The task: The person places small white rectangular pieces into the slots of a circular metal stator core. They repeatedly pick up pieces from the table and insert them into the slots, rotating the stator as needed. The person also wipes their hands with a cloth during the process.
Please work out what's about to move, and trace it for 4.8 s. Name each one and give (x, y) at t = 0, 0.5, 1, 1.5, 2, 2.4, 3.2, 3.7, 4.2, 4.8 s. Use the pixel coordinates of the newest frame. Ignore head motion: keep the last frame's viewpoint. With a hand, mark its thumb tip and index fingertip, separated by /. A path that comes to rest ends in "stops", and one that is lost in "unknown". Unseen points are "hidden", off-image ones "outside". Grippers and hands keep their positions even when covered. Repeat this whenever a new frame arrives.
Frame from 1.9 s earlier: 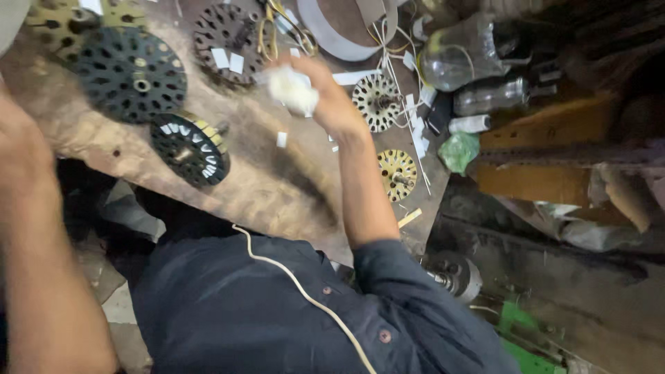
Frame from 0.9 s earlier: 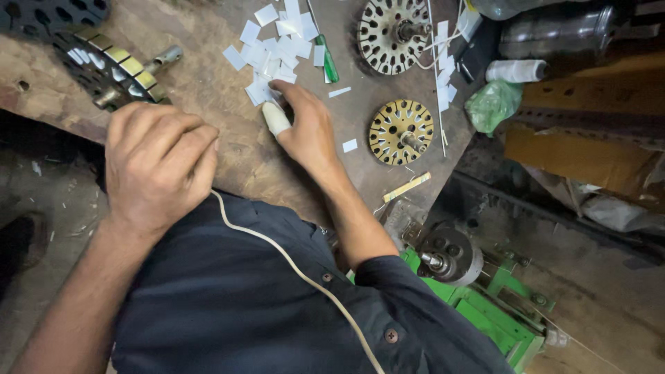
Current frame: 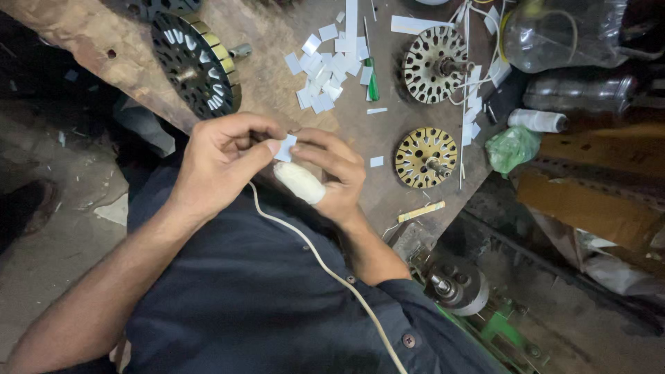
black stator core with brass-colored rim and shaft: (194, 65) (194, 65) (194, 65) (202, 99) (252, 111) (260, 101) (251, 86) (255, 87) (257, 87) (281, 129)
small white rectangular insulation piece: (285, 148) (264, 169) (269, 155) (293, 136) (286, 119) (262, 107) (271, 92) hidden hidden (285, 108)
left hand: (274, 147)/(281, 133) (254, 175)/(256, 166) (254, 162)/(258, 155) (206, 109)/(172, 45) (250, 115)/(238, 104) (238, 98)/(246, 83) (247, 87)/(252, 71) (245, 86)/(249, 69) (247, 87)/(250, 70) (287, 141)/(279, 115)
right hand: (282, 172)/(295, 146) (265, 193)/(272, 172) (268, 177)/(277, 162) (295, 153)/(303, 141) (283, 139)/(296, 125) (265, 124)/(274, 113) (270, 119)/(279, 98) (252, 148)/(294, 96) (251, 158)/(302, 91) (356, 118)/(329, 90)

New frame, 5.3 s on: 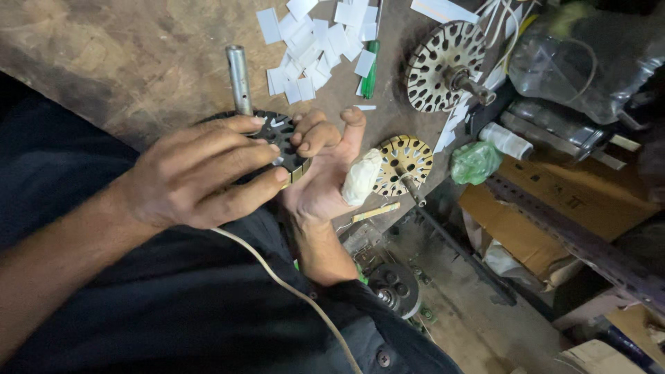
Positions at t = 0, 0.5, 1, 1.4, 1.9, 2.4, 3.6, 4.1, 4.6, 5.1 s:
black stator core with brass-colored rim and shaft: (260, 148) (258, 153) (267, 164) (236, 120) (191, 90) (143, 59) (87, 102) stops
small white rectangular insulation piece: (277, 123) (274, 131) (285, 141) (246, 117) (167, 54) (84, 6) outside stops
small white rectangular insulation piece: hidden hidden hidden (346, 33) (349, 47) (288, 120) (89, 158) (167, 222) (161, 216) (169, 218)
left hand: (275, 177)/(284, 172) (280, 177)/(285, 170) (278, 184)/(277, 159) (241, 143)/(233, 88) (198, 101)/outside (124, 49)/outside (111, 177)/(116, 147) (134, 256)/(148, 260) (152, 235)/(158, 219) (158, 223)/(158, 223)
right hand: (364, 167)/(341, 116) (360, 166)/(342, 114) (363, 168)/(343, 126) (340, 69)/(360, 35) (339, 86)/(354, 65) (279, 150)/(329, 121) (355, 47)/outside (198, 217)/(192, 194) (179, 243)/(181, 220) (176, 243)/(187, 220)

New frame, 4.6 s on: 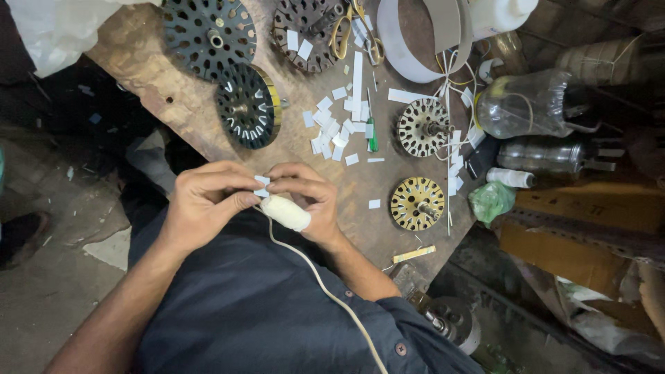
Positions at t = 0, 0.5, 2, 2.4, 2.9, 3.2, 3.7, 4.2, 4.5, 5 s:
black stator core with brass-colored rim and shaft: (248, 105) (248, 105) (298, 138) (293, 135) (285, 128) (282, 128) (287, 129) (288, 130) (284, 129) (280, 127)
small white rectangular insulation piece: (262, 186) (266, 187) (294, 146) (298, 137) (295, 143) (291, 142) (298, 139) stops
left hand: (256, 198)/(261, 186) (261, 188)/(262, 185) (287, 137)/(288, 125) (285, 138)/(290, 125) (281, 132)/(285, 117) (280, 131)/(282, 116) (284, 133)/(292, 126) (284, 134)/(293, 128) (282, 134)/(288, 116) (282, 134)/(285, 111)
right hand: (269, 209)/(272, 188) (267, 209)/(274, 190) (294, 159)/(303, 151) (298, 149)/(305, 144) (292, 159)/(300, 141) (290, 165)/(298, 146) (297, 161)/(306, 141) (301, 152)/(309, 143) (298, 152)/(305, 146) (294, 149)/(300, 143)

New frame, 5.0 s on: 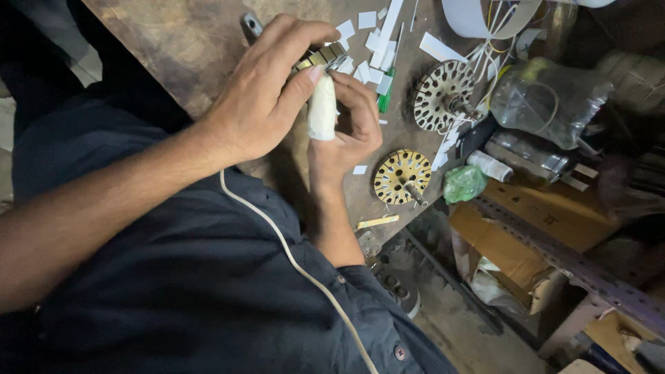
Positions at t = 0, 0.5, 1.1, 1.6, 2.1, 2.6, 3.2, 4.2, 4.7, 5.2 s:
black stator core with brass-colored rim and shaft: (315, 62) (311, 65) (318, 62) (317, 67) (306, 78) (333, 109) (333, 109) (299, 83) (289, 79) (288, 91)
small white rectangular insulation piece: (325, 72) (321, 75) hidden hidden hidden hidden hidden hidden (312, 80) (309, 86)
left hand: (313, 71)/(326, 35) (308, 71)/(316, 36) (315, 70)/(325, 33) (314, 71)/(318, 29) (318, 89)/(302, 39) (352, 126)/(368, 105) (363, 122)/(381, 102) (301, 95)/(319, 18) (283, 76)/(275, 11) (285, 81)/(288, 39)
right hand: (317, 91)/(327, 84) (306, 109)/(322, 85) (317, 98)/(328, 79) (284, 126)/(338, 88) (373, 57)/(363, 19) (411, 128)/(392, 91) (412, 129)/(395, 97) (384, 99)/(357, 73) (390, 76)/(403, 63) (380, 79)/(393, 59)

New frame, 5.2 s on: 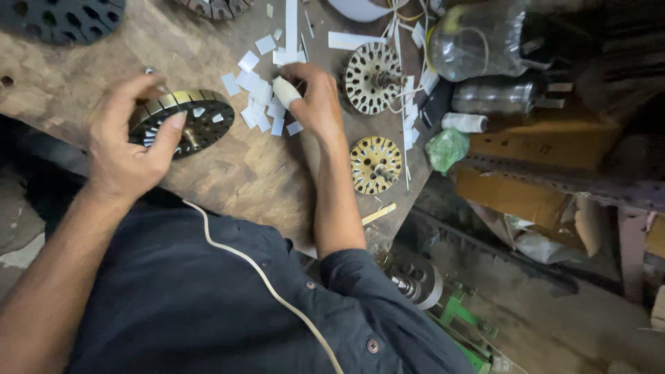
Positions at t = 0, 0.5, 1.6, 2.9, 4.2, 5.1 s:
black stator core with brass-colored rim and shaft: (182, 124) (196, 122) (185, 125) stops
small white rectangular insulation piece: hidden (258, 92) (229, 94) (224, 97) (221, 90) (214, 90)
left hand: (176, 117)/(155, 83) (211, 105)/(208, 80) (214, 108)/(211, 85) (201, 91)/(214, 88) (213, 103)/(212, 89) (209, 90)/(208, 89)
right hand: (280, 84)/(282, 63) (254, 104)/(261, 89) (238, 99)/(244, 81) (230, 122)/(233, 90) (218, 123)/(229, 92) (215, 114)/(225, 97)

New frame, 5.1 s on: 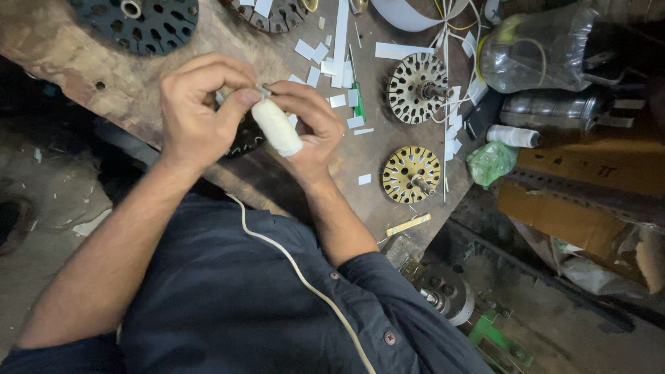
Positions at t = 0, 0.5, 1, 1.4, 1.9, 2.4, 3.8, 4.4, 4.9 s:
black stator core with brass-colored rim and shaft: (235, 127) (226, 126) (220, 127) (217, 117) (213, 116) (211, 107) (215, 113) stops
small white rectangular insulation piece: (263, 92) (247, 124) (236, 118) (226, 113) (228, 112) hidden (226, 117) (227, 116) (220, 117)
left hand: (258, 93)/(257, 91) (212, 111)/(219, 98) (208, 111)/(214, 99) (207, 111)/(211, 97) (207, 112)/(213, 99) (210, 107)/(211, 99) (216, 126)/(207, 104) (231, 125)/(210, 100) (227, 123)/(198, 101)
right hand: (261, 116)/(272, 100) (250, 145)/(260, 131) (233, 123)/(240, 118) (229, 131)/(234, 117) (233, 130)/(239, 120) (235, 123)/(240, 112) (228, 153)/(230, 119) (231, 159)/(242, 103) (247, 144)/(274, 87)

